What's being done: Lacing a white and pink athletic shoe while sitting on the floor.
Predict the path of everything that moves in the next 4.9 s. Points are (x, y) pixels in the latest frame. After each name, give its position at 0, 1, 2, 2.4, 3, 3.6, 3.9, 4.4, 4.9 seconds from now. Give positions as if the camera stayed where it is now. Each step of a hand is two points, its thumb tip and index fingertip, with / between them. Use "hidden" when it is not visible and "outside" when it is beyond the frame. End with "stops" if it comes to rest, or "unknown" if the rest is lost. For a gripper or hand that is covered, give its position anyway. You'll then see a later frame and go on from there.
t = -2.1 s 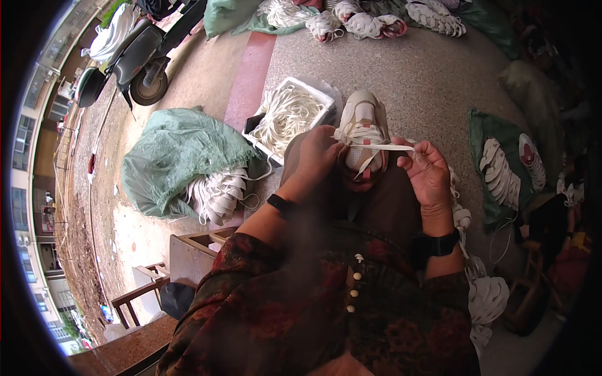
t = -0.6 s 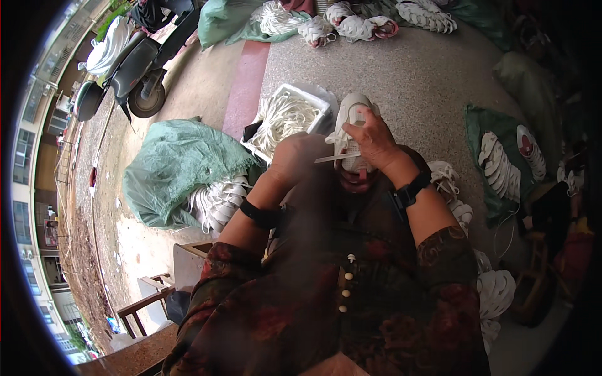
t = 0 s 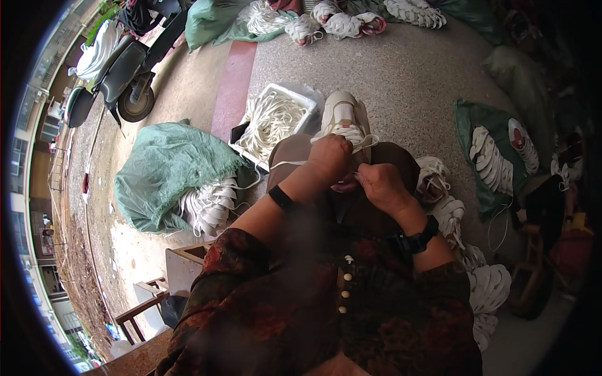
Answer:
white shoelace: (356, 144) (359, 151) (369, 141) (369, 141) (358, 137) (352, 131) (339, 147) (351, 143) (352, 142)
left hand: (347, 159)/(342, 156) (297, 153)/(297, 152) (347, 164)/(347, 170) (350, 159)/(350, 164) (347, 154)/(346, 152) (346, 152)/(342, 152) (317, 174)/(311, 177) (324, 154)/(323, 157) (324, 149)/(323, 147)
right hand: (358, 175)/(364, 177) (433, 167)/(433, 172) (376, 150)/(378, 155) (374, 150)/(372, 155) (357, 152)/(360, 154) (359, 149)/(358, 152) (353, 154)/(355, 157) (333, 162)/(330, 163) (333, 161)/(334, 158)

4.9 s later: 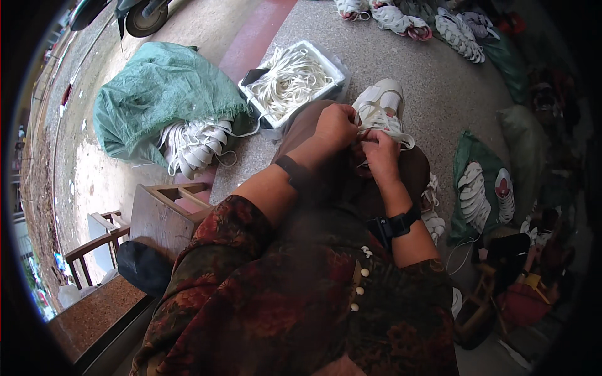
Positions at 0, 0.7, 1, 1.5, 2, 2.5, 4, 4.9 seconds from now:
white and pink shoe upper: hidden hidden hidden hidden hidden (431, 143) (463, 154) (387, 134)
white shoelace: (386, 132) (380, 126) (378, 128) (377, 135) (387, 137) (376, 119) hidden hidden
left hand: (356, 127)/(355, 125) (351, 128)/(347, 127) (344, 129)/(347, 124) (351, 131)/(353, 121) (365, 122)/(358, 113) (341, 100)/(342, 105) (367, 151)/(370, 144) (374, 179)/(382, 171)
right hand: (361, 142)/(362, 139) (352, 131)/(350, 134) (346, 164)/(347, 164) (354, 174)/(355, 172) (360, 172)/(359, 170) (425, 170)/(432, 167) (453, 185)/(467, 168) (421, 144)/(421, 138)

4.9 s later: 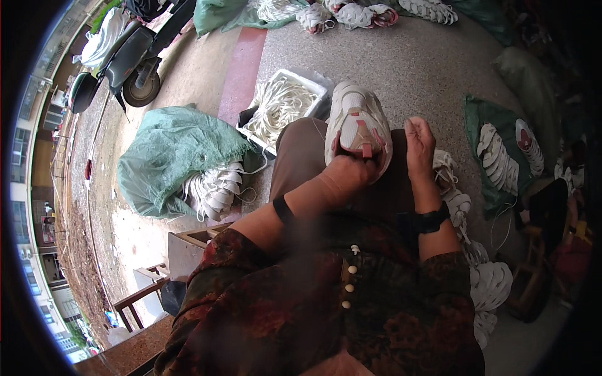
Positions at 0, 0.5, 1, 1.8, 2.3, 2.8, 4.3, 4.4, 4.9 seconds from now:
white and pink shoe upper: (359, 130) (353, 124) (354, 116) (356, 124) stops
white shoelace: hidden hidden hidden (264, 135) (269, 135) (274, 163) (396, 195) (390, 211) (354, 166)
left hand: (364, 176)/(370, 166) (353, 179)/(361, 170) (356, 153)/(347, 128) (271, 140)/(272, 140) (274, 142)/(275, 143) (269, 116)/(271, 125) (384, 145)/(398, 166) (384, 127)/(408, 143) (280, 100)/(291, 106)
right hand: (403, 127)/(404, 120) (360, 134)/(375, 117) (357, 146)/(375, 119) (408, 146)/(414, 133) (403, 149)/(408, 132) (326, 131)/(313, 154) (451, 119)/(412, 138) (429, 145)/(405, 161) (415, 209)/(412, 227)

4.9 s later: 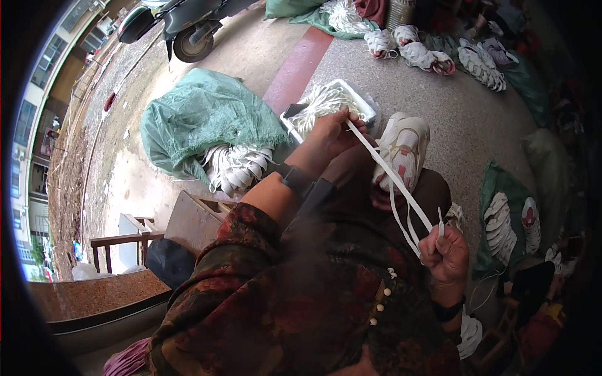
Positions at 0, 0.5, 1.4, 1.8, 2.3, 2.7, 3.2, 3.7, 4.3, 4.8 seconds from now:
white shoelace: (400, 188) (383, 212) (287, 86) (239, 111) (378, 138) (390, 146) (391, 150) (337, 154) stops
left hand: (347, 108)/(355, 117) (363, 102)/(379, 114) (168, 28)/(180, 22) (316, 50)/(329, 56) (387, 147)/(384, 153) (391, 156)/(389, 154) (390, 155)/(388, 152) (395, 149)/(391, 147) (394, 148)/(390, 148) (385, 153)/(382, 155)
right hand: (445, 237)/(435, 252) (429, 226)/(418, 239) (382, 238)/(389, 195) outside (417, 167)/(421, 163) (402, 157)/(409, 155) (403, 155)/(408, 154) (406, 153)/(412, 152) (406, 157)/(411, 154) (406, 163)/(411, 156)

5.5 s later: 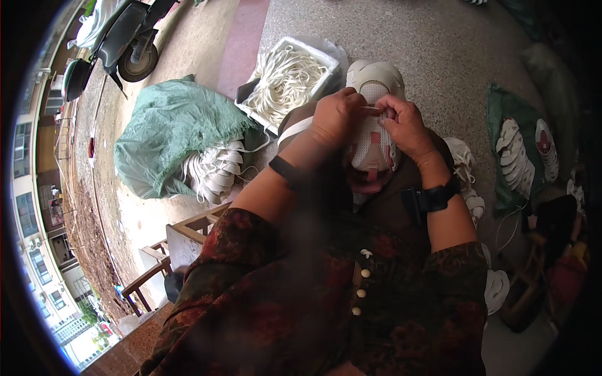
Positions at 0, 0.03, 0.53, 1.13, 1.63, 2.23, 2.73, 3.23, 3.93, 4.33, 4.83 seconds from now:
white shoelace: (297, 128) (298, 127) (298, 132) (295, 135) (297, 134) (301, 127) (301, 127) (372, 110) (383, 114) (369, 114) (339, 111)
left hand: (361, 112)/(362, 111) (361, 111)/(361, 110) (361, 111)/(354, 109) (364, 113)/(360, 113) (362, 116)/(357, 107) (374, 116)/(367, 109) (375, 109)/(363, 103) (369, 116)/(364, 108) (184, 80)/(198, 84) (151, 135)/(162, 134) (157, 152)/(158, 154)
right hand: (383, 122)/(381, 113) (383, 122)/(380, 113) (381, 120)/(379, 113) (381, 119)/(380, 112) (385, 119)/(386, 110) (385, 118)/(386, 109) (382, 112)/(385, 106) (405, 114)/(404, 110) (566, 181)/(567, 177) (559, 213)/(558, 215) (403, 117)/(403, 116)

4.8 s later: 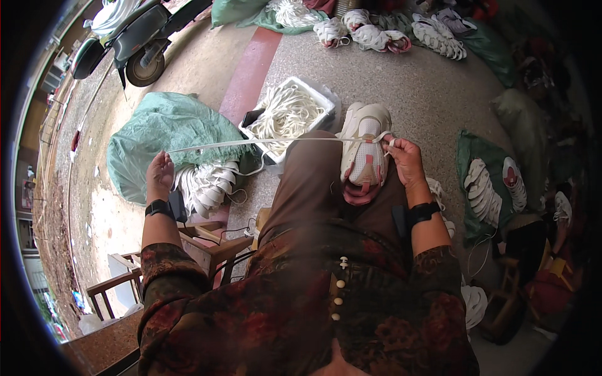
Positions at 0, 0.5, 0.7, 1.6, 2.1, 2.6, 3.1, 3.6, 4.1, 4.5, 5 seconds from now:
white shoelace: (339, 139) (345, 140) (345, 139) (358, 141) (351, 141) (366, 141) (372, 142) (358, 150) (347, 139) (362, 144) (355, 138)
left hand: (162, 150)/(163, 153) (212, 154)/(213, 155) (287, 136)/(293, 136) (331, 127)/(334, 124) (260, 148)/(259, 154) (358, 153)/(361, 147) (366, 154)/(364, 151) (337, 167)/(339, 167) (302, 143)/(298, 147) (356, 148)/(354, 146) (345, 137)/(342, 136)
right hand: (388, 148)/(388, 147) (388, 143)/(391, 142) (382, 142)/(386, 140) (382, 141)/(384, 144) (376, 142)/(380, 142) (375, 153)/(376, 146) (377, 150)/(374, 145) (370, 145)/(373, 147) (356, 147)/(355, 149) (364, 154)/(364, 140) (356, 151)/(357, 142)

